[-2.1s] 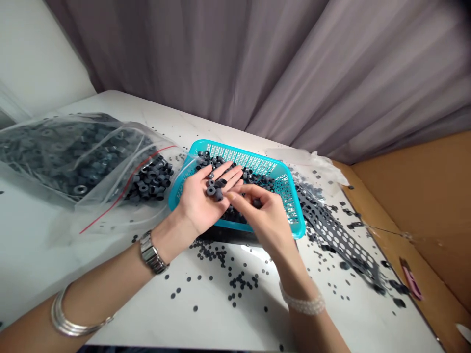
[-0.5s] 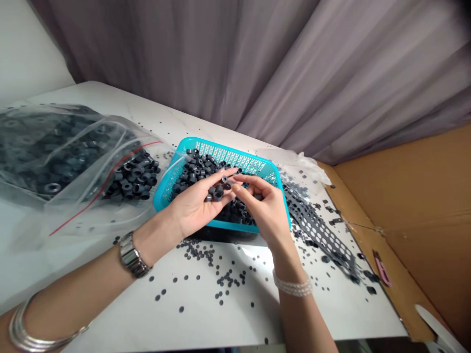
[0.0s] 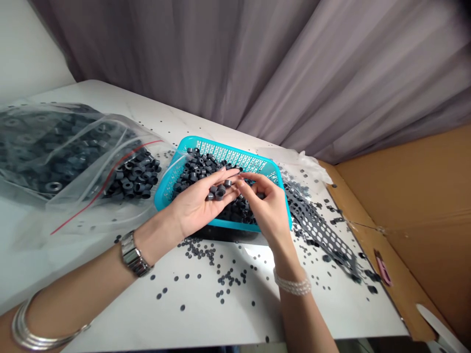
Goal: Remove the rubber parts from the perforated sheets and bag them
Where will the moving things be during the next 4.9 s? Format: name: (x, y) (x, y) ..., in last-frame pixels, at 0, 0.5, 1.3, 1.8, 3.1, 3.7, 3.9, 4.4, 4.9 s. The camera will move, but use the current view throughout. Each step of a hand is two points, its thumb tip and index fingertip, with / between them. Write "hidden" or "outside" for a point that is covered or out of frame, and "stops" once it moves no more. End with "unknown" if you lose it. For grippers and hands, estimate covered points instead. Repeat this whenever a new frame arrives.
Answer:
small handful of black rubber rings: (219, 190) (218, 191) (217, 189) (216, 191) (211, 186) stops
left hand: (227, 170)/(233, 165) (224, 169)/(237, 168) (222, 164)/(235, 159) (221, 162)/(235, 161) (213, 160)/(228, 158) (212, 159)/(228, 156) (217, 166)/(226, 156) (223, 178)/(226, 154) (221, 170)/(225, 157)
right hand: (241, 181)/(238, 179) (261, 171)/(258, 185) (235, 183)/(235, 185) (254, 179)/(255, 188) (239, 183)/(243, 192) (251, 174)/(242, 178) (233, 179)/(224, 181) (224, 185)/(222, 184) (257, 176)/(252, 179)

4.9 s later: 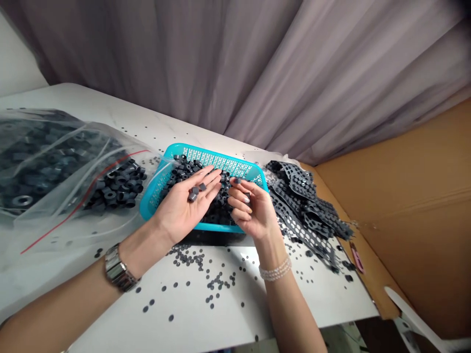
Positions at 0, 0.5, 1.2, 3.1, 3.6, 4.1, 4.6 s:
small handful of black rubber rings: (197, 192) (200, 193) (201, 196) hidden (205, 207) (206, 208) (207, 211)
left hand: (208, 176)/(212, 163) (203, 169)/(217, 166) (203, 170)/(221, 168) unknown
right hand: (242, 181)/(237, 184) (244, 176)/(239, 181) (218, 187)/(215, 187) (169, 166)/(157, 168) (215, 200)/(203, 178) (248, 190)/(243, 187) (219, 208)/(213, 204)

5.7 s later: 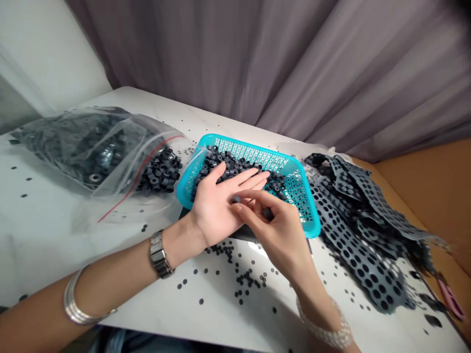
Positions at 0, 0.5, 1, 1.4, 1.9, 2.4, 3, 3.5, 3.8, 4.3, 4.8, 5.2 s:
large handful of black rubber rings: hidden hidden hidden hidden (273, 180) (257, 168) (240, 163) (244, 171) (249, 174) (239, 167) (239, 173) (238, 173)
left hand: (231, 161)/(258, 168) (240, 168)/(282, 168) (235, 163)/(274, 166) (232, 128)/(236, 114) (239, 143)/(242, 132) (254, 158)/(260, 152) (242, 157)/(246, 148) (240, 160)/(248, 157) unknown
right hand: (238, 205)/(236, 198) (116, 182)/(107, 177) (130, 164)/(119, 168) (266, 195)/(264, 173) (277, 185)/(266, 177) (267, 169)/(256, 160) (259, 199)/(250, 188) (290, 159)/(276, 152) (261, 178)/(237, 169) (275, 160)/(267, 151) (276, 178)/(275, 168) (278, 182)/(278, 171)

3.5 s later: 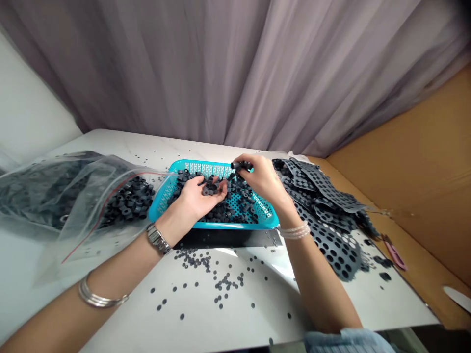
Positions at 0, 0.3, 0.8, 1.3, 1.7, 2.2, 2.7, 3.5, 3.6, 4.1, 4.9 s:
few black rubber rings: hidden hidden hidden hidden hidden hidden (240, 186) (243, 198) (243, 201) (246, 201) (253, 198)
right hand: (243, 169)/(231, 166) (220, 189)/(199, 185) (229, 172)/(223, 166) (233, 186)/(233, 178) (237, 190)/(235, 180) (238, 187)/(235, 179) (244, 183)/(244, 184) (242, 182)/(239, 184) (238, 180)/(235, 186) (237, 186)/(241, 189) (253, 178)/(239, 179)

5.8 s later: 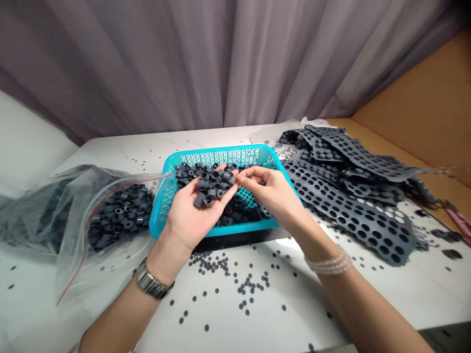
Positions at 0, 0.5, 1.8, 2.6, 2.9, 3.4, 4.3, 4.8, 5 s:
few black rubber rings: hidden hidden hidden hidden (263, 185) (259, 185) (253, 185) hidden hidden
left hand: (206, 176)/(219, 162) (205, 177)/(217, 162) (209, 179)/(226, 168) (210, 178)/(227, 167) (212, 179)/(229, 167) (212, 180)/(227, 168) (204, 179)/(217, 165) unknown
right hand: (238, 175)/(239, 184) (239, 174)/(236, 179) (251, 173)/(263, 185) (250, 168)/(247, 172) (250, 169)/(250, 171) (255, 166)/(257, 177) (257, 171)/(245, 171) (99, 221)/(96, 214) unknown

